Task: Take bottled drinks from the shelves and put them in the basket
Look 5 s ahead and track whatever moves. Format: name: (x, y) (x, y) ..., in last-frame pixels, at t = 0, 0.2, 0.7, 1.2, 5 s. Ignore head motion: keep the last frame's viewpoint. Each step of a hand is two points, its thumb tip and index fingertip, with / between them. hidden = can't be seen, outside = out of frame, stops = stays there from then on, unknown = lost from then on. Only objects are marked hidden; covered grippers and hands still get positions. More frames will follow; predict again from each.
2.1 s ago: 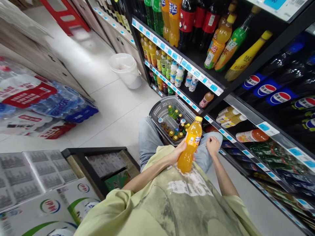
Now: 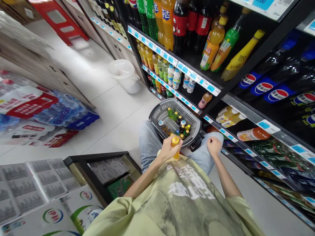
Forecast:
orange Fanta bottle with yellow cap: (176, 147) (174, 140) (166, 126) (165, 115) (163, 116)
left hand: (183, 141)/(181, 142) (180, 137)/(179, 136) (168, 120)/(166, 120) (164, 116)/(164, 114) outside

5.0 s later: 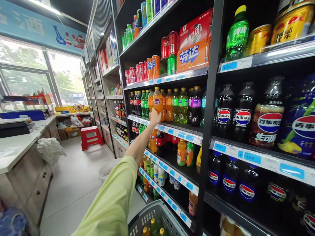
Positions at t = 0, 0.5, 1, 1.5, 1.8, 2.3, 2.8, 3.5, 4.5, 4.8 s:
orange Fanta bottle with yellow cap: (158, 104) (155, 112) outside outside outside outside outside outside outside outside
left hand: (162, 111)/(157, 107) (159, 119)/(155, 114) outside/(169, 234) outside outside outside outside outside outside outside

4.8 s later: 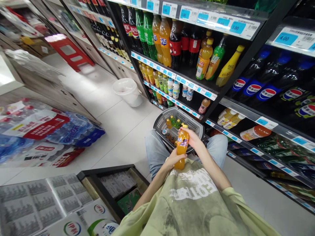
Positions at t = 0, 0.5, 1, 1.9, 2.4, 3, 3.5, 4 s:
orange Fanta bottle with yellow cap: (182, 147) (181, 148) (180, 145) (165, 148) (165, 150) (166, 132) (169, 123) (167, 121)
left hand: (188, 156)/(184, 151) (186, 155)/(184, 148) (183, 151)/(179, 142) (167, 149)/(165, 148) (163, 150)/(162, 148) (163, 129)/(161, 130) (168, 124)/(167, 124) (169, 125)/(167, 123)
right hand: (179, 128)/(181, 128) (179, 129)/(181, 129) (175, 135)/(176, 133) (166, 150)/(159, 147) (165, 152)/(160, 148) (214, 149)/(211, 149) (215, 149)/(213, 149) (215, 150)/(213, 150)

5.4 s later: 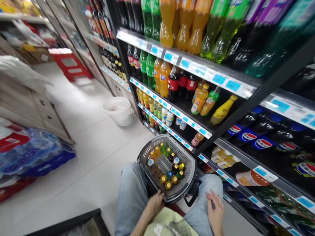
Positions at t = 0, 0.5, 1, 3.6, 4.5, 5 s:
teal Fanta bottle with blue cap: (277, 45) (277, 45) (277, 45) (185, 162) (184, 183) (180, 204)
left hand: (161, 203)/(165, 197) (171, 204)/(176, 198) (173, 171)/(176, 170) (223, 173)/(208, 157) (193, 194)/(184, 175) (196, 222)/(175, 159)
right hand: (208, 198)/(206, 197) (206, 195)/(203, 195) (205, 194)/(202, 193) (206, 193)/(203, 191) (176, 209)/(187, 188) unknown

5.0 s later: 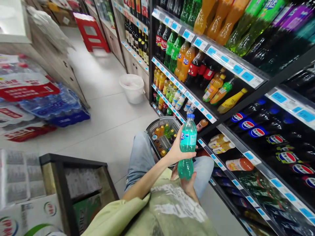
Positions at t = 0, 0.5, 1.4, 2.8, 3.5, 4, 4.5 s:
left hand: (197, 156)/(185, 124) (194, 147)/(180, 121) (194, 150)/(186, 127) (191, 147)/(177, 121) (193, 152)/(185, 126) (194, 151)/(185, 127) (192, 148)/(179, 124)

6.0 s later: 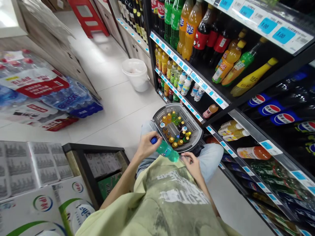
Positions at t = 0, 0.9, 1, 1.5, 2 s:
teal Fanta bottle with blue cap: (165, 149) (174, 128) (176, 127) (177, 129) (180, 128)
left hand: (161, 138)/(157, 142) (176, 126)/(175, 126) (177, 125)/(175, 124) (177, 130)/(178, 129) (180, 130)/(181, 128)
right hand: (183, 158)/(184, 154) (209, 154)/(206, 152) stops

